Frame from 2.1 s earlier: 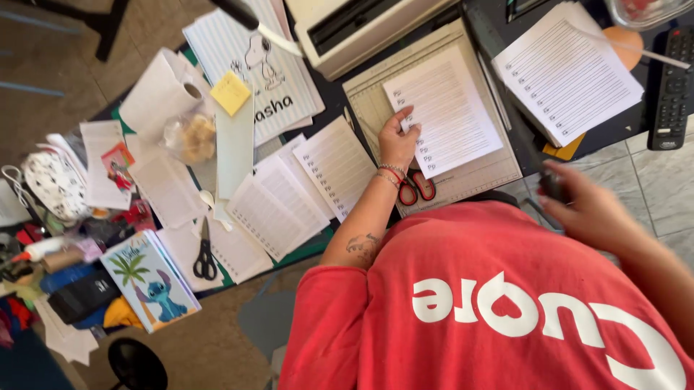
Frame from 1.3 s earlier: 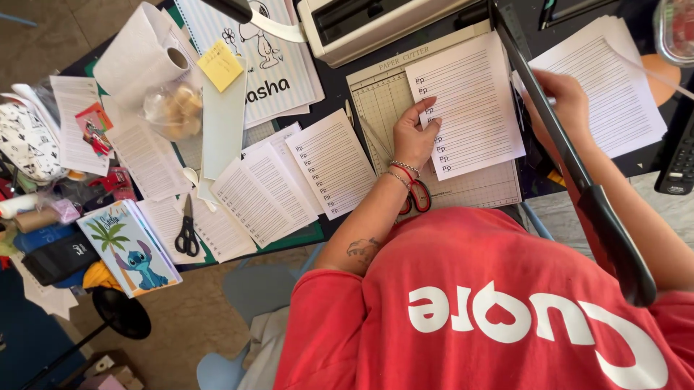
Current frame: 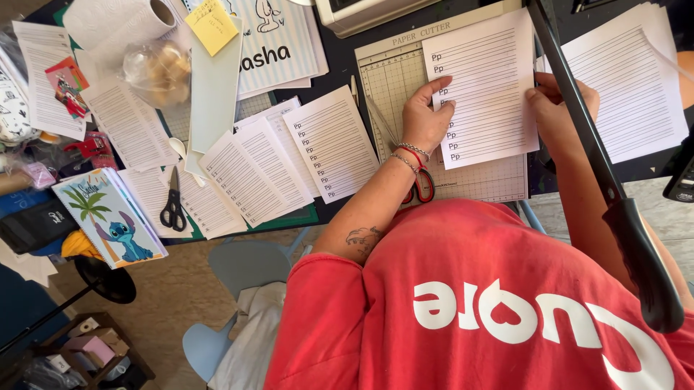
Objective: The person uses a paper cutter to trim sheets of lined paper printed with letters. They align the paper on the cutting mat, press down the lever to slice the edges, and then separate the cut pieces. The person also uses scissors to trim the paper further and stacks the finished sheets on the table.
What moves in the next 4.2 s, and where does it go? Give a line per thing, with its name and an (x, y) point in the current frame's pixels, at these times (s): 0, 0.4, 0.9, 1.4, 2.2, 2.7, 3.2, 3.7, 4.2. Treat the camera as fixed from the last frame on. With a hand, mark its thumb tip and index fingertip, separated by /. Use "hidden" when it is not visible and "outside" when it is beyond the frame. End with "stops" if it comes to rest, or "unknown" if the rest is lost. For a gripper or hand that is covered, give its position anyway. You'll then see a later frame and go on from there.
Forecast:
left hand: (452, 102)/(451, 80) (451, 102)/(432, 69) (443, 117)/(424, 81) (453, 130)/(437, 92) (457, 137)/(444, 98) (458, 138)/(443, 98) (462, 134)/(439, 92) (437, 84)/(412, 52) (436, 84)/(415, 52)
right hand: (531, 90)/(535, 78) (528, 93)/(532, 80) (526, 91)/(530, 78) (525, 90)/(527, 75) (526, 90)/(533, 71) (524, 90)/(532, 72) (520, 90)/(535, 66) (514, 75)/(532, 43) (513, 78)/(534, 44)

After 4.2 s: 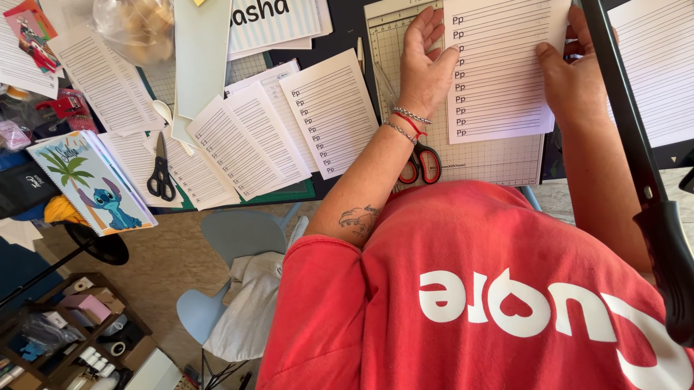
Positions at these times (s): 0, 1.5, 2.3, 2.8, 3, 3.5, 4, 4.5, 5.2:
paper cutter's black-handled lever: (637, 141) (637, 141) (637, 141) (637, 141) (637, 141) (637, 141) (637, 141) (637, 141) (604, 169)
left hand: (454, 50)/(433, 11) (472, 120)/(476, 48) (471, 119)/(476, 47) (470, 118)/(476, 47) (469, 119)/(476, 47) (471, 118)/(475, 45) (469, 117)/(473, 47) (469, 118)/(481, 42) (467, 116)/(490, 51)
right hand: (543, 48)/(572, 8) (557, 64)/(573, 36) (553, 63)/(565, 38) (552, 62)/(562, 37) (552, 62)/(561, 37) (549, 61)/(561, 35) (577, 87)/(584, 70) unknown

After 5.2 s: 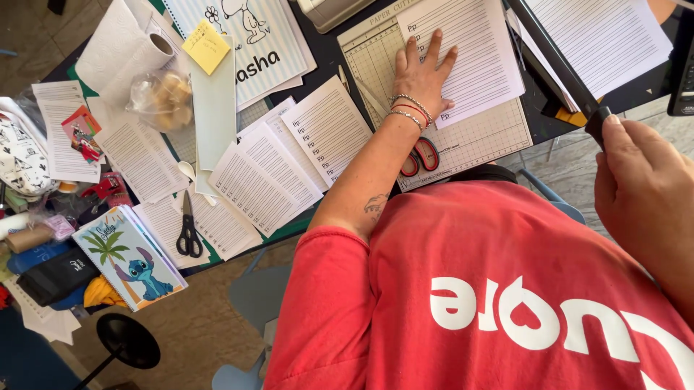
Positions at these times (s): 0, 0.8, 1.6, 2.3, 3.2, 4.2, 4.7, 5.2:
lined sheet printed with Pp: (462, 56) (458, 60) (461, 56) (464, 58) (468, 70) hidden hidden (470, 81)
paper cutter's black-handled lever: (580, 92) (580, 68) (570, 64) (554, 90) (527, 111) (535, 107) (531, 112) (521, 118)
left hand: (452, 105)/(455, 47) (450, 109)/(457, 37) (444, 83)/(473, 5) (493, 90)/(475, 25) (496, 91)/(465, 66) unknown
right hand: (610, 150)/(610, 116) (622, 116)/(617, 71) (622, 118)/(621, 78) (589, 156)/(599, 107) (542, 175)/(555, 139) (549, 170)/(559, 124) (543, 173)/(552, 128) (528, 171)/(536, 132)

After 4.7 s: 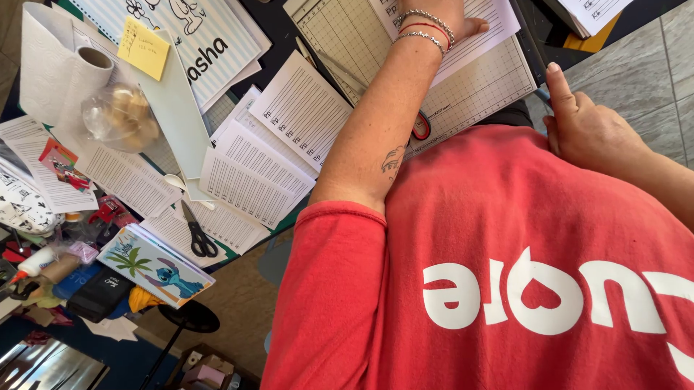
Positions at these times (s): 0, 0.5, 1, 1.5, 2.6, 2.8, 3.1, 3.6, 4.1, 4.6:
lined sheet printed with Pp: hidden (451, 18) (437, 4) (434, 6) (450, 12) (447, 14) (446, 18) (450, 15) (434, 3) outside
paper cutter's black-handled lever: (528, 43) (519, 50) (522, 34) (515, 43) (514, 36) (516, 44) (514, 48) (513, 41) outside outside
right hand: (546, 122)/(554, 66) (530, 118)/(536, 69) (555, 128)/(561, 71) (534, 125)/(544, 75) (526, 109)/(536, 62) (533, 111)/(542, 63) (529, 120)/(537, 67) (526, 110)/(536, 63) (496, 97)/(498, 48) (476, 92)/(475, 45)

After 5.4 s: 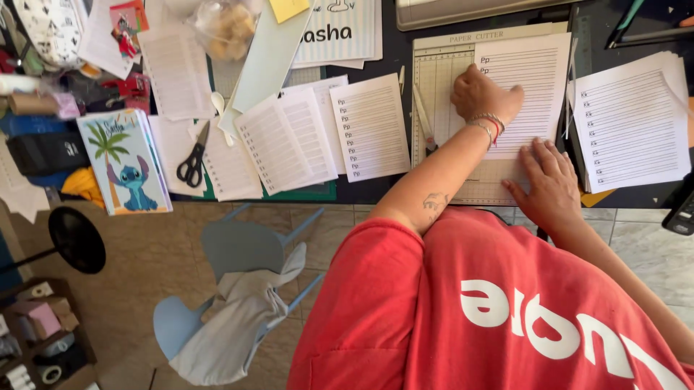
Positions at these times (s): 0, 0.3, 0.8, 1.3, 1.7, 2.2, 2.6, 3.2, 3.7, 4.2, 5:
lined sheet printed with Pp: (525, 95) (543, 96) (541, 103) (402, 128) (345, 141) (325, 137) (341, 134) (327, 129) (293, 132) (319, 130) (190, 98)
red and black scissors: (429, 139) (429, 139) (429, 139) (429, 139) (429, 139) (429, 139) (429, 139) (429, 139) (439, 141) (472, 154) (483, 169)
left hand: (518, 86)/(474, 70) (538, 76)/(482, 67) (519, 122)/(511, 98) (391, 138)/(380, 126) (334, 147)/(325, 133) (313, 141)/(307, 127) (327, 141)/(322, 124) (310, 147)/(300, 122) (271, 150)/(254, 119) (287, 148)/(275, 115) (231, 176)/(107, 135)
right hand: (506, 181)/(525, 147) (509, 179)/(525, 148) (552, 150)/(594, 124) (454, 180)/(448, 182) (380, 177)/(384, 164) (370, 175)/(372, 178) (385, 179)/(387, 168) (431, 171)/(428, 178) (436, 175)/(458, 160) (408, 214)/(426, 180) (412, 246)/(429, 197)

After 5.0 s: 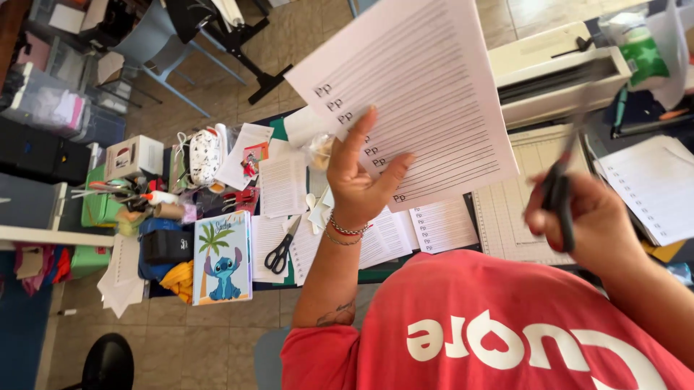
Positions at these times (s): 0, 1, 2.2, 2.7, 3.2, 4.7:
lined sheet printed with Pp: (412, 97) (397, 119) (398, 126) (397, 126) (396, 126) (447, 209)
red and black scissors: (564, 165) (521, 214) (527, 212) (524, 211) (522, 211) (545, 220)
left hand: (409, 155)/(369, 116) (399, 160)/(353, 121) (401, 166)/(355, 126) (400, 166)/(352, 126) (399, 168)/(353, 127) (424, 216)/(413, 208)
right hand: (526, 223)/(529, 186) (523, 277)/(503, 229) (517, 271)/(511, 230) (516, 270)/(512, 232) (516, 274)/(511, 234) (536, 252)/(558, 244)

